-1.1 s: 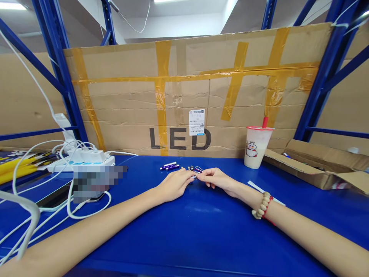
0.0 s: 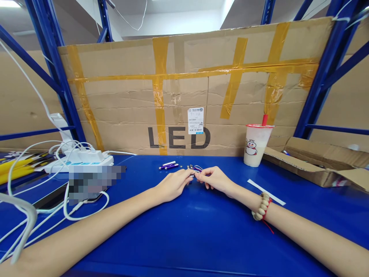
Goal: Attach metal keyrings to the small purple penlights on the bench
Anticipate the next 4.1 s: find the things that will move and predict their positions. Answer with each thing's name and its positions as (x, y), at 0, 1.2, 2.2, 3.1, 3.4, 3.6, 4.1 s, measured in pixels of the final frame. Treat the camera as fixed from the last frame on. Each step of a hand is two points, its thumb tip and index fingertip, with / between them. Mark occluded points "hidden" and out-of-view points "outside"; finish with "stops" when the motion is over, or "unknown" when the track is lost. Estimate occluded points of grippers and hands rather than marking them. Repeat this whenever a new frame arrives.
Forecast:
left hand: (192, 178)/(197, 177) (191, 179)/(190, 183) (192, 181)/(193, 180) (194, 179)/(196, 178) (194, 182)/(197, 184) (193, 182)/(197, 183) (193, 178)/(198, 176)
right hand: (192, 175)/(199, 183) (198, 174)/(196, 178) (194, 179)/(196, 179) (196, 178)/(196, 179) (195, 183)/(198, 183) (194, 182)/(198, 183) (194, 176)/(200, 182)

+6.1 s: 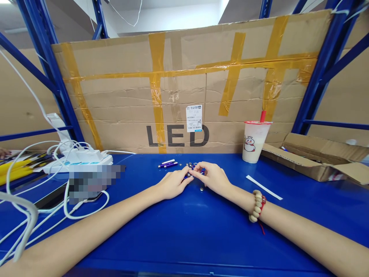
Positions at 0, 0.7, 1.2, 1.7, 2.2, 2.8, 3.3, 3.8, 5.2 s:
left hand: (193, 178)/(192, 176) (189, 181)/(191, 177) (188, 171)/(187, 168) (191, 170)/(185, 174) (189, 171)/(189, 171) (189, 171)/(188, 169) (184, 163)/(183, 163) (187, 167)/(186, 167) (190, 171)/(189, 170)
right hand: (191, 170)/(195, 175) (188, 183)/(196, 186) (188, 188)/(193, 186) (187, 184)/(191, 179) (189, 181)/(195, 180) (188, 182)/(197, 181) (190, 182)/(198, 182) (190, 182)/(194, 181) (190, 181)/(201, 181)

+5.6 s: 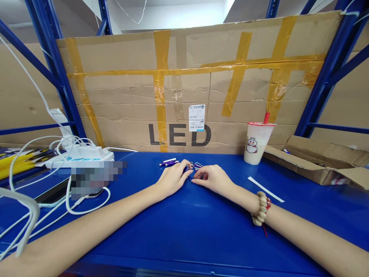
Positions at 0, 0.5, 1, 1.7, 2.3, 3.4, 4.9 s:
small purple penlight: (189, 178) (189, 178) (189, 178) (189, 178) (189, 179) (188, 179) (176, 161)
left hand: (191, 170)/(191, 169) (192, 170)/(191, 169) (192, 171)/(191, 170) (193, 171)/(192, 171) (192, 173)/(191, 170) (190, 174)/(192, 171) (182, 158)/(182, 161)
right hand: (193, 180)/(194, 180) (194, 178)/(196, 178) (193, 179)/(195, 179) (195, 179)/(194, 179) (194, 170)/(190, 168) (193, 173)/(191, 171) (182, 208)/(170, 186)

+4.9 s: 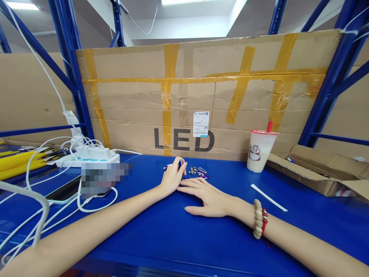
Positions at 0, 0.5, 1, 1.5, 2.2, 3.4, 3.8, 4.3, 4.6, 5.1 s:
small purple penlight: (180, 165) (184, 168) (184, 170) (187, 171) (189, 175) (188, 174) (189, 174) (191, 180) stops
small metal keyring: hidden hidden hidden (190, 183) hidden hidden (194, 178) (196, 174) stops
left hand: (186, 162)/(186, 166) (189, 166)/(189, 169) (190, 168)/(189, 171) (193, 171)/(192, 173) (194, 174)/(194, 175) stops
right hand: (186, 211)/(175, 189) (186, 205)/(177, 191) (191, 190)/(187, 188) (195, 184)/(193, 183) (193, 186)/(189, 186) (198, 185)/(193, 185) (199, 185)/(193, 182) (194, 182)/(193, 181) (199, 175)/(198, 171) (199, 176)/(200, 173)

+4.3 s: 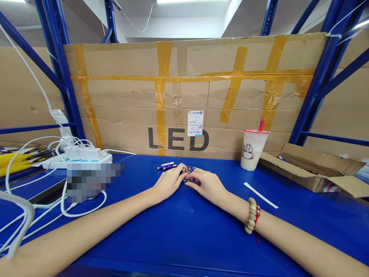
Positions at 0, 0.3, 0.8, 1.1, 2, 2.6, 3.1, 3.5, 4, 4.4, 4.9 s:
left hand: (187, 172)/(188, 173) (187, 171)/(188, 172) (188, 173)/(188, 173) (188, 173)/(188, 173) (190, 176)/(192, 173) (191, 175)/(191, 174) (190, 173)/(189, 173) (189, 171)/(187, 171) (190, 174)/(188, 173) (192, 177)/(189, 177) (192, 176)/(185, 186)
right hand: (187, 182)/(186, 180) (193, 174)/(192, 171) (193, 176)/(193, 172) (192, 179)/(192, 177) (191, 180)/(191, 179) (191, 172)/(189, 169) (193, 170)/(189, 167) (194, 169)/(190, 167) (194, 170)/(191, 168) (192, 172)/(190, 172) (192, 173)/(190, 173)

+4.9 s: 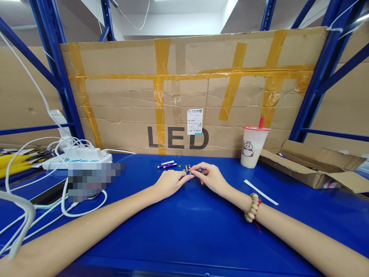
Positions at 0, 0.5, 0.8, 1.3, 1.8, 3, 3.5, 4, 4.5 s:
left hand: (192, 175)/(185, 184) (192, 173)/(182, 189) (192, 177)/(181, 187) (190, 178)/(188, 178) (189, 176)/(188, 176) (190, 178)/(190, 177) (188, 176)/(192, 174) stops

